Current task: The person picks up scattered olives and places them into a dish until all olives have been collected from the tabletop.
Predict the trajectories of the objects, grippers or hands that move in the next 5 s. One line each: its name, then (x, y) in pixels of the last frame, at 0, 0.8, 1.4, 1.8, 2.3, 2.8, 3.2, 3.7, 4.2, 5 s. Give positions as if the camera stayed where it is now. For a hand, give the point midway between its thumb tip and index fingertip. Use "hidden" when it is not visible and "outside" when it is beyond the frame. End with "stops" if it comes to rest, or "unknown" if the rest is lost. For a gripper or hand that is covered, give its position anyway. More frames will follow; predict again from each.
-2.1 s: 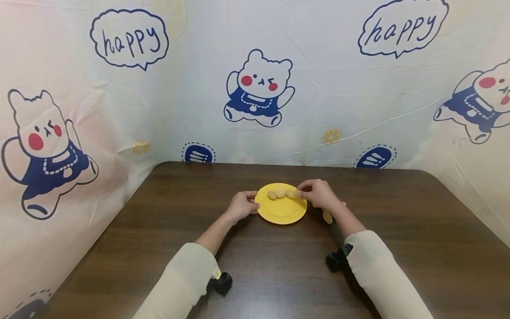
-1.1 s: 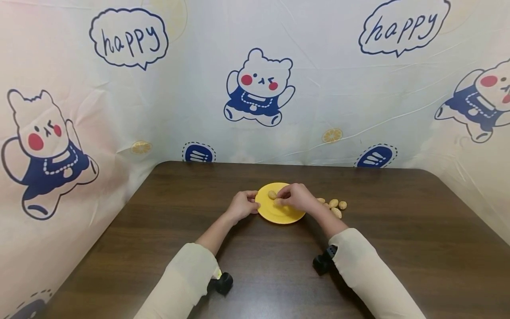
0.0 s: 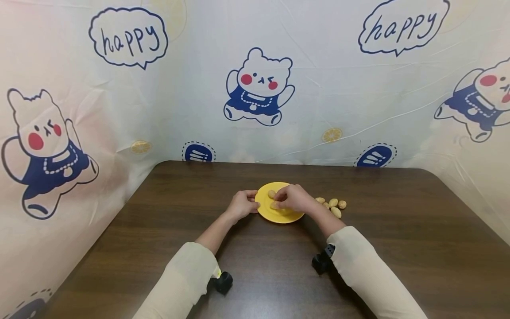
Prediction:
tan olive: (336, 212) (336, 212) (336, 212) (336, 212) (336, 212) (335, 211) (335, 211) (334, 208) (329, 204) (313, 202)
right hand: (266, 205) (282, 200) (300, 202) (314, 205) (327, 210) (328, 211) (327, 211) (328, 209) (323, 205) (306, 203)

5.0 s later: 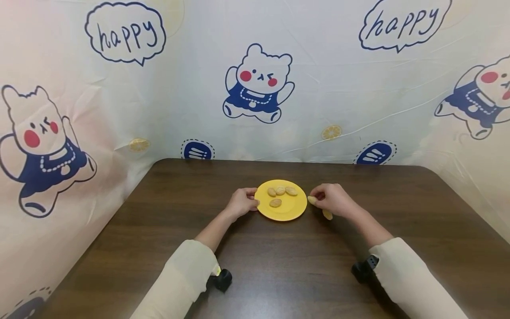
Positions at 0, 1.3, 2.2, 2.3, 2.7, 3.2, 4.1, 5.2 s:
tan olive: (312, 200) (295, 199) stops
right hand: (305, 201) (287, 198) (286, 199) (286, 199) (292, 197) (302, 195) (326, 194) (332, 200)

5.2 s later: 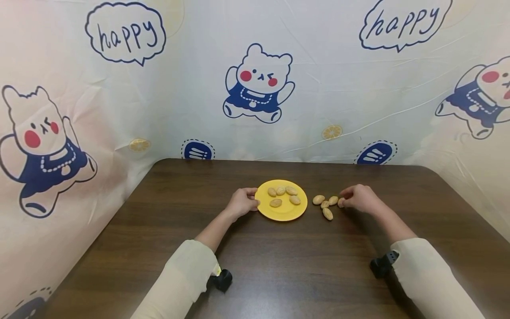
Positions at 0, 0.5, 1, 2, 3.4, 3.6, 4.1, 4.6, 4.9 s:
tan olive: (341, 202) (341, 202) (343, 198) (332, 190) (301, 174) stops
tan olive: (319, 199) (319, 199) (319, 199) (319, 199) (317, 199) (317, 199) (315, 196) (311, 196) (306, 197)
right hand: (333, 200) (333, 201) (334, 197) (324, 190) (311, 199) (311, 200) (308, 198) (304, 198) (300, 199)

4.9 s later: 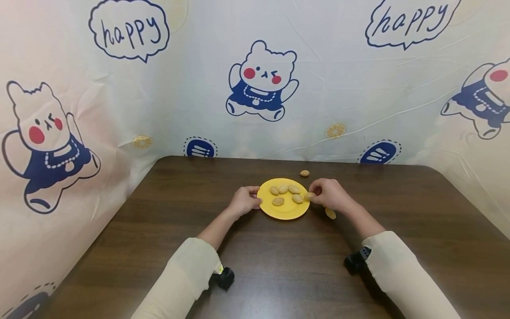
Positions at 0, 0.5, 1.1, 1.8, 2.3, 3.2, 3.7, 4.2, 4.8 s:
tan olive: (297, 198) (292, 199) (287, 197) stops
tan olive: (309, 196) (302, 197) (296, 197) stops
right hand: (302, 198) (295, 198) (289, 197) (287, 197) (292, 185) (299, 172) stops

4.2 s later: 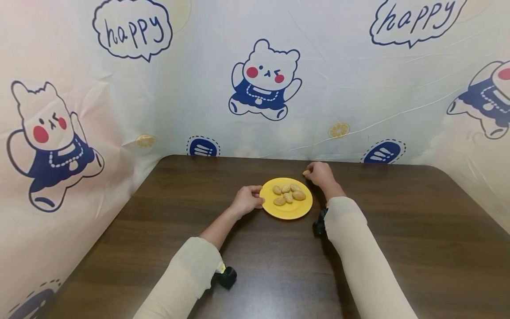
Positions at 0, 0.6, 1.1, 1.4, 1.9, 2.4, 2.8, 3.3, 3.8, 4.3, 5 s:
tan olive: (307, 174) (308, 174) (307, 173) (302, 173) (288, 175) (278, 184) (276, 192) (275, 194) stops
right hand: (300, 172) (301, 174) (299, 173) (293, 173) (281, 177) (270, 186) (267, 193) (266, 195) (267, 200) (268, 194) (288, 189)

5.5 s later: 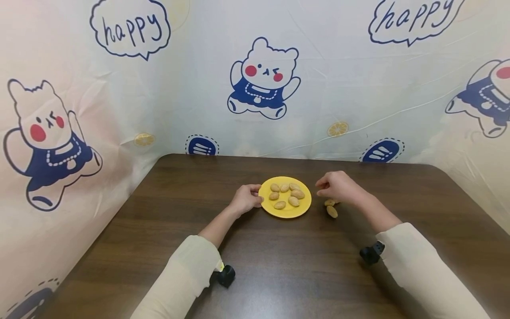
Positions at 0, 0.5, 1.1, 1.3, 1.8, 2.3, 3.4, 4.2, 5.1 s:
tan olive: (338, 198) (338, 198) (338, 198) (338, 198) (339, 198) (340, 194) (323, 191) (309, 197) (300, 197)
right hand: (310, 191) (328, 192) (331, 198) (331, 198) (333, 200) (334, 196) (318, 193) (303, 197) (293, 198)

